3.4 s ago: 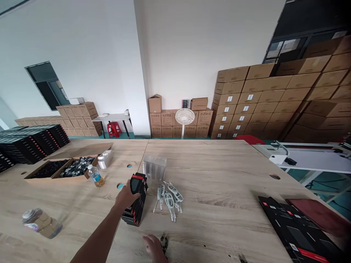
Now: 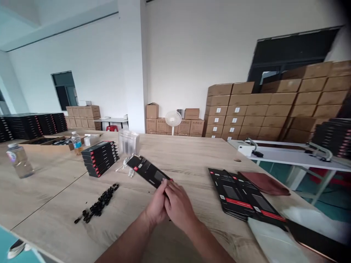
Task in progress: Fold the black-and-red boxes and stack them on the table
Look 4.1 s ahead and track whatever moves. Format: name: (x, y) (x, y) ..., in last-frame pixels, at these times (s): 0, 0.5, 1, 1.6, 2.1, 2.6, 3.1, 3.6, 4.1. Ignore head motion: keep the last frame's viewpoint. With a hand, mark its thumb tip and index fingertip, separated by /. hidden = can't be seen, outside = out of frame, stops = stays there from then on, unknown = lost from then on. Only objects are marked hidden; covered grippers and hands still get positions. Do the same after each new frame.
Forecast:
black-and-red box: (150, 174) (159, 171) (154, 167) (157, 167) (165, 167) (176, 172) (173, 176) (168, 203) (171, 207)
left hand: (166, 179)/(176, 181) (170, 192)/(169, 187) (165, 186)/(167, 186) (169, 187)/(168, 184) (169, 186)/(170, 186) (171, 189)/(177, 192) (174, 194)/(179, 189) (168, 188)/(182, 200) (166, 190)/(189, 214)
right hand: (167, 194)/(159, 183) (191, 201)/(185, 199) (180, 206)/(178, 204) (186, 202)/(184, 203) (179, 196)/(177, 197) (176, 191)/(174, 192) (180, 183)/(177, 188) (180, 186)/(183, 177) (189, 192)/(180, 195)

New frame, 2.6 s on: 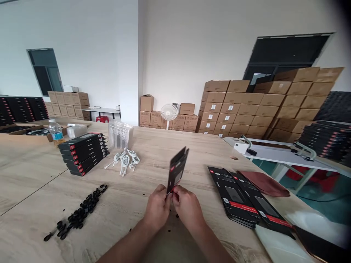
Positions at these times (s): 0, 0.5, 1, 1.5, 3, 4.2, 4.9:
black-and-red box: (177, 172) (175, 178) (170, 213) (175, 219) (172, 221) (177, 231) (172, 230)
left hand: (171, 192)/(177, 195) (176, 202)/(181, 195) (169, 195)/(186, 208) (166, 195)/(194, 226) (170, 195)/(170, 190) (176, 209)/(176, 194) (171, 197)/(172, 192)
right hand: (176, 194)/(173, 195) (182, 186)/(178, 191) (184, 191)/(185, 179) (196, 201)/(183, 202) (182, 190)/(177, 197) (182, 198)/(183, 202) (184, 193)/(172, 190)

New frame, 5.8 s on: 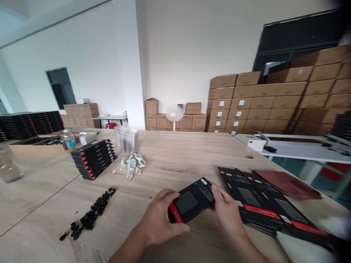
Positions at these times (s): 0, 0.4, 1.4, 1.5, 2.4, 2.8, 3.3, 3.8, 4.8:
black-and-red box: (192, 201) (190, 196) (22, 208) (26, 217) (45, 211) stops
black-and-red box: (247, 196) (247, 196) (247, 196) (247, 196) (247, 196) (247, 194) (156, 176) (158, 172) (159, 169)
left hand: (185, 226)/(180, 194) (179, 223)/(177, 187) (40, 215)/(28, 198) (34, 225)/(24, 211) (69, 203)/(60, 180) (191, 205)/(190, 213) (174, 190)/(187, 191) (168, 197)/(168, 194) (168, 190)/(171, 190)
right hand: (210, 184)/(205, 182) (211, 182)/(206, 179) (199, 187)/(196, 185) (199, 188)/(196, 186) (199, 192)/(192, 190) (234, 201)/(240, 190) (177, 205)/(169, 194) (198, 213)/(189, 206) (194, 205)/(191, 207)

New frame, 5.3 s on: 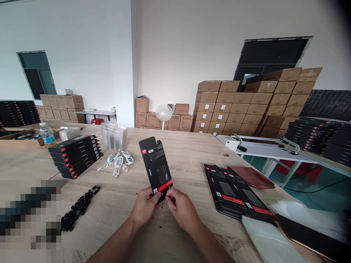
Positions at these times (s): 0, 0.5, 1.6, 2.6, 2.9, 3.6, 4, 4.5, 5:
black-and-red box: (156, 167) (158, 168) (156, 221) (160, 211) (161, 213) (166, 221) (165, 224) (165, 226) (157, 221)
left hand: (162, 191)/(164, 191) (163, 194)/(167, 199) (162, 196)/(173, 206) (155, 184)/(149, 174) (158, 186)/(159, 184) (167, 201)/(169, 204) (165, 200)/(166, 191) (166, 201)/(168, 198) (159, 191)/(160, 190)
right hand: (169, 197)/(168, 201) (168, 196)/(163, 196) (187, 181)/(184, 180) (166, 192)/(172, 179) (167, 194)/(164, 185) (176, 188)/(176, 198) (171, 194)/(175, 201) (172, 195)/(174, 203) (169, 198)/(160, 188)

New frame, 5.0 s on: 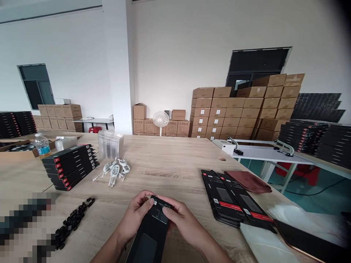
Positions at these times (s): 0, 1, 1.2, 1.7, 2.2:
black-and-red box: (150, 233) outside outside (3, 221) (3, 221)
left hand: (154, 200)/(156, 199) outside outside (23, 205)/(9, 185) (69, 167)/(64, 150)
right hand: (164, 207)/(156, 197) (171, 195)/(169, 191) (172, 195)/(169, 195) (172, 196)/(168, 195) unknown

